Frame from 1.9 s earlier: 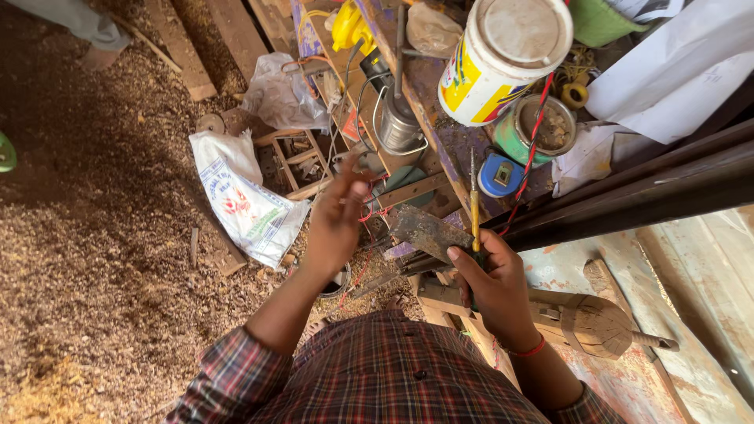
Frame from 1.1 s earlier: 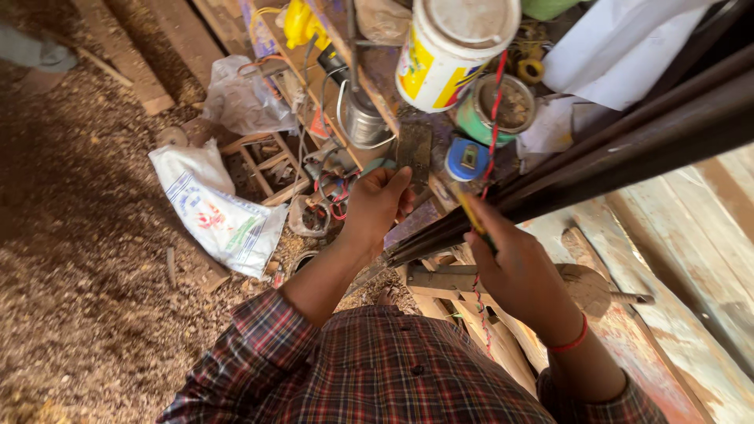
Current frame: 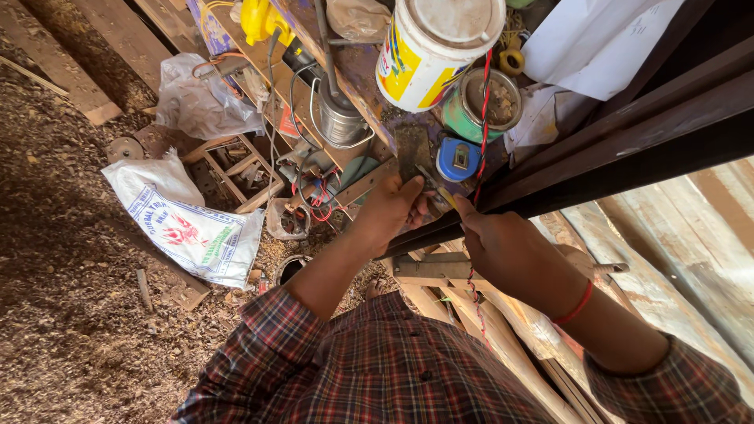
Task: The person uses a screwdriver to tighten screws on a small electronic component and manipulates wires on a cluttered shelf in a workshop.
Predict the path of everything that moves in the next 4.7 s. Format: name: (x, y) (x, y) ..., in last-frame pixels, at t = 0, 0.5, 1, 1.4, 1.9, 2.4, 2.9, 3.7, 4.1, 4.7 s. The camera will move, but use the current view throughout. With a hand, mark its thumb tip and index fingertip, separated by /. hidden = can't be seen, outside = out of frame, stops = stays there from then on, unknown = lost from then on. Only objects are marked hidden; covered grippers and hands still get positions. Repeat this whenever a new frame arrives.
yellow screwdriver-like tool with dark grip: (447, 196) (437, 197) (439, 198) (443, 200) (455, 207) (447, 198) (443, 187) (442, 196) (419, 169) (428, 192)
dark flat rectangular block: (413, 158) (402, 156) (395, 155) (398, 151) (409, 152) stops
right hand: (467, 228)/(459, 209) (459, 231)/(447, 199) (450, 225)/(444, 207) (455, 231)/(452, 213) (466, 230)/(461, 226) (459, 226)/(455, 218) (451, 217)/(452, 203) (462, 231)/(452, 209) (434, 199)/(433, 193) (450, 228)/(439, 202)

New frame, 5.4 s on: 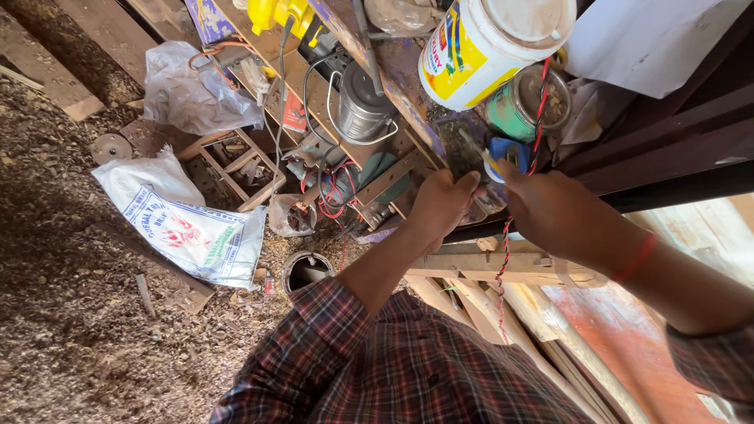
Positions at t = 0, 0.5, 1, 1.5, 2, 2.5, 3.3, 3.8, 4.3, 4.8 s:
yellow screwdriver-like tool with dark grip: (494, 165) (499, 191) (498, 189) (499, 192) (479, 187) (499, 196) (503, 190) (494, 179) (498, 184) (499, 188)
right hand: (509, 195)/(494, 162) (523, 223)/(503, 185) (520, 219)/(497, 188) (529, 225)/(499, 183) (516, 231)/(489, 185) (527, 226)/(510, 202) (534, 221)/(505, 189) (527, 212)/(501, 175) (530, 215)/(507, 188) (529, 216)/(500, 177)

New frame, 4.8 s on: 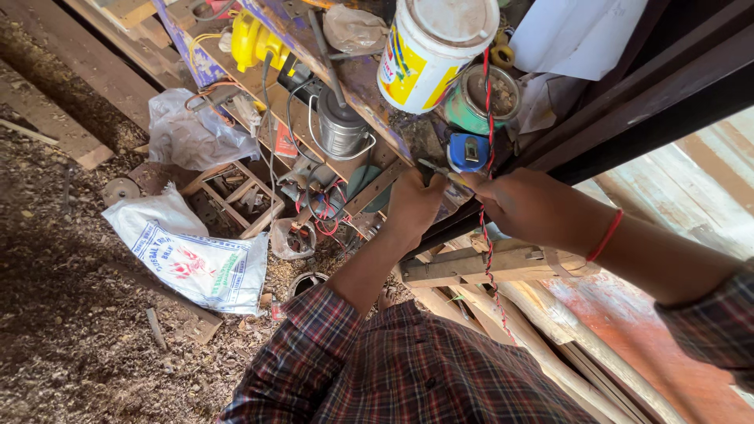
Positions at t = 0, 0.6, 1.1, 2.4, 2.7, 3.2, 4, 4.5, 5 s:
yellow screwdriver-like tool with dark grip: (457, 179) (464, 184) (449, 173) (472, 183) (464, 180) (465, 183) (465, 188) (464, 180) (442, 164)
right hand: (487, 202)/(457, 170) (487, 211)/(472, 196) (478, 202)/(468, 189) (494, 206)/(475, 182) (489, 206)/(475, 190) (479, 206)/(462, 177) (474, 209)/(461, 187) (476, 205)/(467, 186) (458, 190)/(456, 180)

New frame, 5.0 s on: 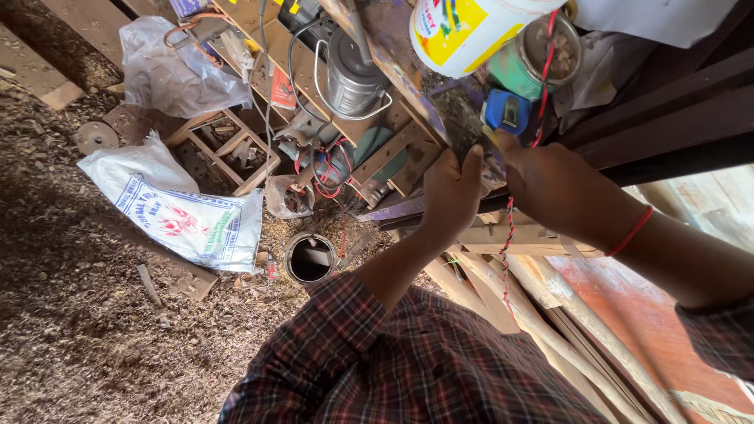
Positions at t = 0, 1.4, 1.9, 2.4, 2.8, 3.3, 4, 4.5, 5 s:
yellow screwdriver-like tool with dark grip: (491, 137) (504, 151) (497, 130) (479, 120) (509, 147) (513, 142) (504, 128) (501, 135) (491, 124)
right hand: (509, 169)/(503, 156) (521, 179)/(502, 149) (517, 164)/(505, 155) (501, 157)/(503, 156) (516, 184)/(518, 160) (548, 173)/(519, 136) (534, 158)/(511, 126) (539, 163)/(514, 127) (524, 149)/(510, 121)

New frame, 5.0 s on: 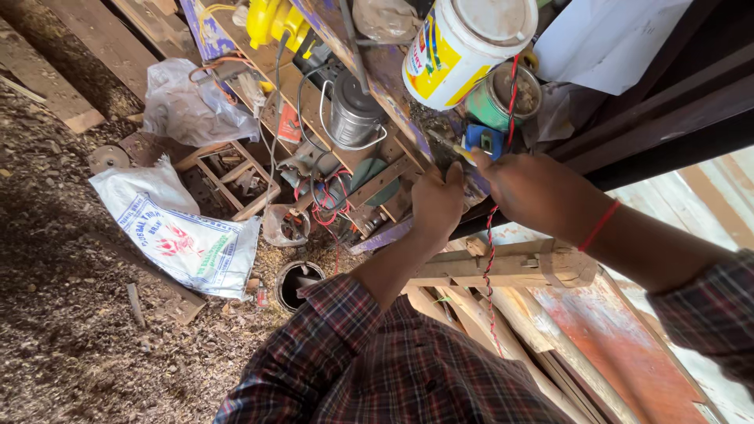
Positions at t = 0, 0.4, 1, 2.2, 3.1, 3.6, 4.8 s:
yellow screwdriver-like tool with dark grip: (463, 153) (462, 158) (464, 151) (460, 150) (498, 177) (491, 172) (505, 187)
left hand: (459, 164)/(457, 189) (457, 165)/(458, 187) (458, 163)/(459, 182) (455, 165)/(461, 182) (456, 155)/(469, 180) (458, 148)/(466, 180) (465, 165)/(472, 191)
right hand: (490, 176)/(479, 151) (493, 187)/(478, 160) (492, 182)/(480, 150) (489, 187)/(475, 152) (519, 208)/(498, 175) (509, 199)/(502, 181) (527, 228)/(521, 207)

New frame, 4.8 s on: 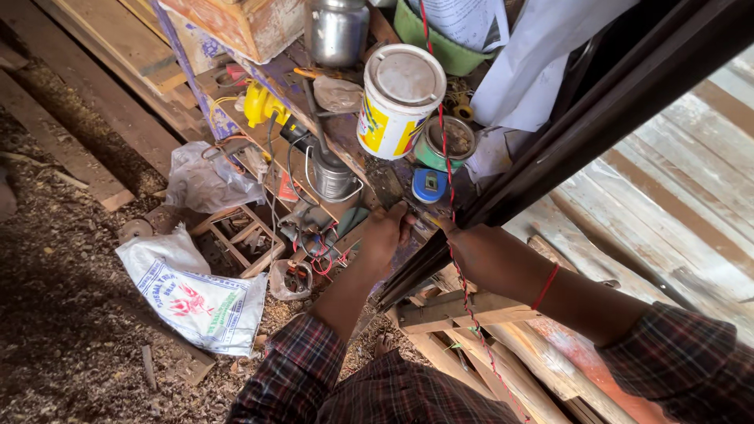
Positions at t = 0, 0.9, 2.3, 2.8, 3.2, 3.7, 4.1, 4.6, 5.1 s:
yellow screwdriver-like tool with dark grip: (432, 219) (420, 224) (412, 208) (420, 212) (416, 206) (414, 205) (408, 203) (419, 198) (408, 210)
right hand: (454, 253)/(450, 235) (444, 254)/(435, 222) (418, 227)/(417, 213) (434, 231)/(419, 203) (430, 222)/(419, 205) (421, 216)/(424, 211) (422, 212)/(420, 203) (428, 215)/(424, 199) (417, 227)/(413, 209)

